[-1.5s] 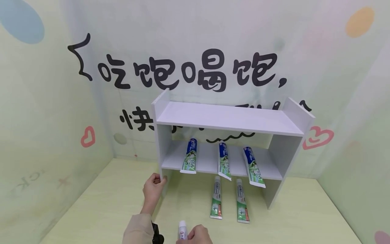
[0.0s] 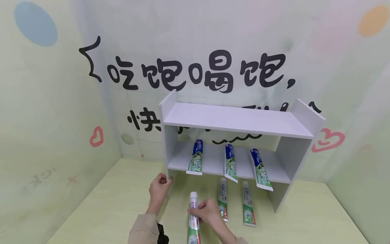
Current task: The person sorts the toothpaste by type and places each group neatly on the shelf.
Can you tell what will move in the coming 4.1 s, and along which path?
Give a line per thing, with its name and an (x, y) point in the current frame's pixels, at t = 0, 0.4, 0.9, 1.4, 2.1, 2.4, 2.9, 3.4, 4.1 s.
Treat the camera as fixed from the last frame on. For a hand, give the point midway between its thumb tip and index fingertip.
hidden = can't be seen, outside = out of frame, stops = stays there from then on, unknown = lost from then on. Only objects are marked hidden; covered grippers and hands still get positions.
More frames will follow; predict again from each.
white and green toothpaste tube: (194, 220) (194, 214) (193, 211) (193, 206) (193, 201) (194, 199) (193, 195) (194, 196) hidden
right hand: (186, 210) (187, 204) (186, 202) (188, 198) (189, 191) (189, 188) stops

